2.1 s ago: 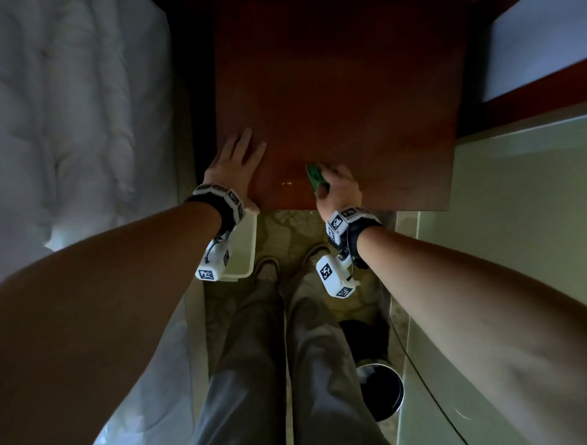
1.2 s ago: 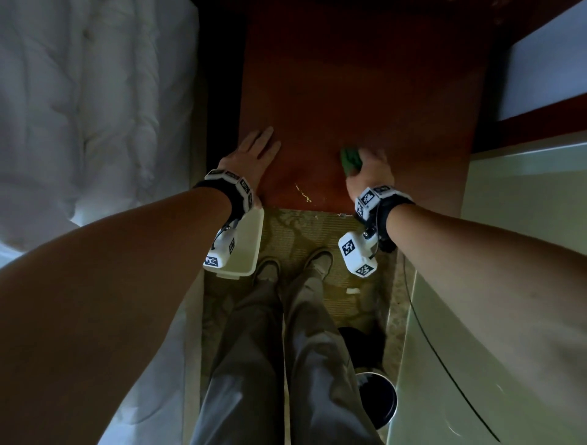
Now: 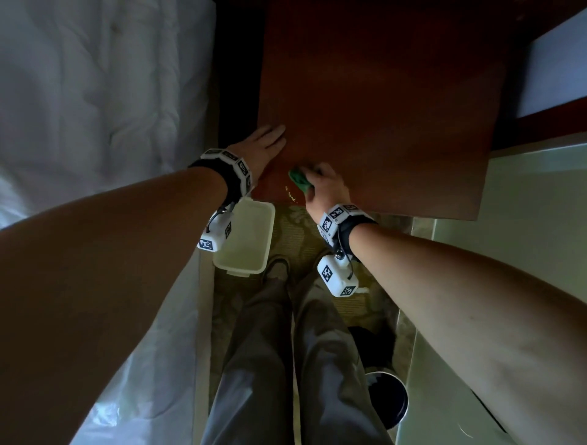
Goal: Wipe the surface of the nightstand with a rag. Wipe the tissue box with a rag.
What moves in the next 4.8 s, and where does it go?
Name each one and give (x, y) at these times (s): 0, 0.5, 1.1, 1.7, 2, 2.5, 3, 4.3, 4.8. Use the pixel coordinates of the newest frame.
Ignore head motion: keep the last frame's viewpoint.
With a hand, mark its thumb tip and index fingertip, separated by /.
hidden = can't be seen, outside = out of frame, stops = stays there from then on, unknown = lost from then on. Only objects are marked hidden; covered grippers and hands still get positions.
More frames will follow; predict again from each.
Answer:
green and yellow rag: (300, 181) (282, 205) (325, 173) (328, 178) (301, 187) (213, 234) (20, 413) outside outside
left hand: (257, 177)/(280, 136) (257, 172)/(281, 134) (265, 180)/(281, 134) (269, 186)/(280, 148) (255, 191)/(261, 165) (172, 246)/(169, 204) outside outside outside
right hand: (310, 189)/(301, 168) (285, 201)/(277, 198) (331, 172)/(324, 161) (336, 179)/(332, 150) (308, 186)/(304, 161) (216, 228)/(201, 211) (14, 407)/outside outside outside

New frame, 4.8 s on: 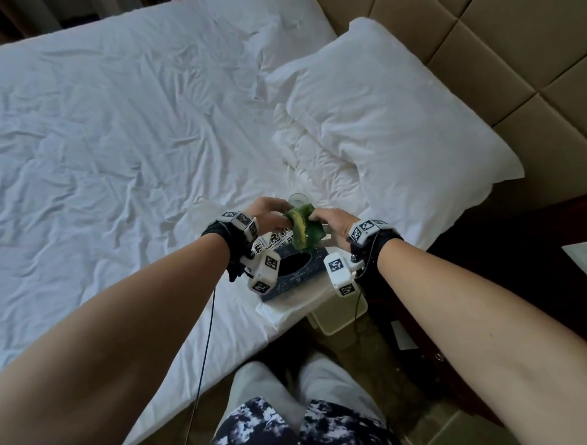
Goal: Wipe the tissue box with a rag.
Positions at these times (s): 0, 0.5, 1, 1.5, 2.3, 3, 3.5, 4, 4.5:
green and yellow rag: (305, 226) (319, 222) (323, 235) (324, 242) (313, 234) (316, 257) (319, 259) (321, 252) (310, 266)
left hand: (291, 225)/(296, 218) (305, 219)/(302, 213) (281, 246)/(277, 243) (275, 261)/(270, 251) (281, 296)/(269, 251) stops
right hand: (308, 220)/(306, 220) (321, 220)/(315, 210) (327, 237)/(313, 224) (327, 242)/(321, 234) (320, 237)/(311, 228) (327, 258)/(315, 256) (321, 258)/(313, 255) (326, 253)/(320, 245) (315, 267)/(311, 260)

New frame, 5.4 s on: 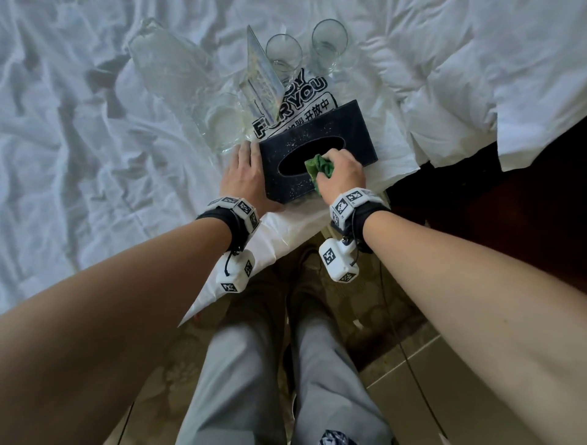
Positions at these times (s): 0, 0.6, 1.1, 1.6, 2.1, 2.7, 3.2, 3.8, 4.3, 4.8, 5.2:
green and yellow rag: (318, 168) (284, 185) (363, 116) (293, 127) (316, 120) (259, 156) (263, 143) (264, 183) (294, 207) (339, 178) (396, 161)
left hand: (286, 211)/(252, 142) (274, 213)/(251, 140) (273, 214)/(253, 140) (273, 213)/(252, 140) (274, 214)/(247, 143) (275, 210)/(233, 143) (272, 215)/(236, 143) (272, 216)/(237, 145) (266, 218)/(242, 145) (280, 192)/(270, 150) (343, 155)/(332, 146)
right hand: (322, 173)/(322, 163) (287, 186)/(285, 173) (364, 121)/(363, 112) (297, 131)/(293, 116) (319, 124)/(318, 111) (267, 161)/(252, 148) (273, 148)/(257, 137) (275, 183)/(254, 178) (303, 201)/(281, 212) (332, 179)/(327, 176) (399, 157)/(394, 150)

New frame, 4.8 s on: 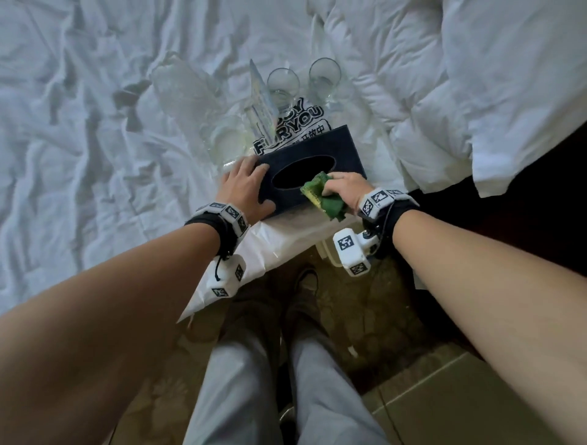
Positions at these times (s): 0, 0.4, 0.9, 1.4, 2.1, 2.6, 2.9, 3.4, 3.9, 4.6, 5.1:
green and yellow rag: (324, 195) (379, 182) (395, 183) (399, 153) (398, 140) (357, 107) (330, 107) (329, 140) (346, 126) (336, 118) (320, 176)
dark blue tissue box: (303, 172) (307, 165) (307, 166) (330, 161) (330, 150) (318, 146) (312, 158) (312, 159) (315, 149) (308, 150) (314, 150)
left hand: (270, 204)/(265, 166) (330, 174)/(322, 167) (351, 162)/(335, 140) (355, 144)/(301, 144) (327, 133)/(313, 136) (316, 131)/(302, 132) (312, 138)/(297, 135) (311, 139)/(296, 138) (311, 134)/(299, 133) (303, 132)/(294, 133) (308, 137)/(294, 135)
right hand: (317, 194)/(314, 192) (381, 179)/(377, 173) (398, 181)/(398, 165) (404, 149)/(398, 136) (406, 139)/(396, 110) (368, 110)/(360, 84) (345, 111)/(330, 88) (350, 147)/(324, 131) (361, 129)/(341, 110) (349, 120)/(335, 100) (339, 179)/(314, 164)

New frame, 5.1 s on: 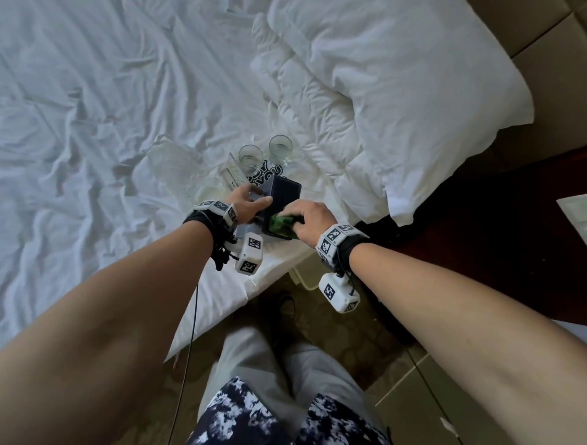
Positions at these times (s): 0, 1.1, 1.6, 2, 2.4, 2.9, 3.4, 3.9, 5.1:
green and yellow rag: (283, 225) (326, 210) (332, 185) (314, 194) (292, 181) (305, 185) (316, 191) (311, 190) (304, 187)
dark blue tissue box: (278, 206) (273, 204) (289, 200) (283, 201) (278, 199) stops
left hand: (273, 198)/(263, 196) (293, 210)/(262, 186) (287, 217)/(281, 176) (272, 221)/(260, 184) (275, 217)/(260, 181) (265, 216)/(252, 185) (262, 215)/(248, 181) (261, 217)/(247, 185) (264, 221)/(250, 188)
right hand: (296, 225)/(279, 217) (332, 210)/(319, 199) (332, 183)/(325, 174) (317, 192)/(310, 184) (294, 179)/(290, 167) (310, 188)/(302, 182) (322, 191)/(318, 187) (314, 195)/(307, 193) (307, 191)/(300, 189)

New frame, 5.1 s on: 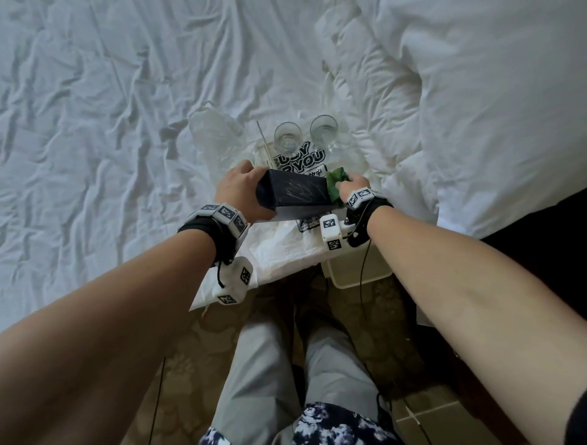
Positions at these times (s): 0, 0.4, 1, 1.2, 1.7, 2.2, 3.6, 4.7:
green and yellow rag: (337, 183) (326, 180) (340, 179) (329, 183) (319, 176) (320, 172) (320, 185) (320, 158)
left hand: (272, 215)/(266, 175) (281, 212)/(276, 171) (278, 209)/(273, 169) (277, 210)/(271, 170) (292, 206)/(285, 168) (284, 207)/(279, 166) (274, 211)/(269, 172) (300, 207)/(285, 168)
right hand: (340, 187)/(333, 184) (328, 184)/(321, 177) (346, 187)/(333, 178) (330, 186)/(319, 176) (321, 179)/(315, 168) (324, 171)/(320, 172) (328, 187)/(324, 180) (314, 164)/(315, 149)

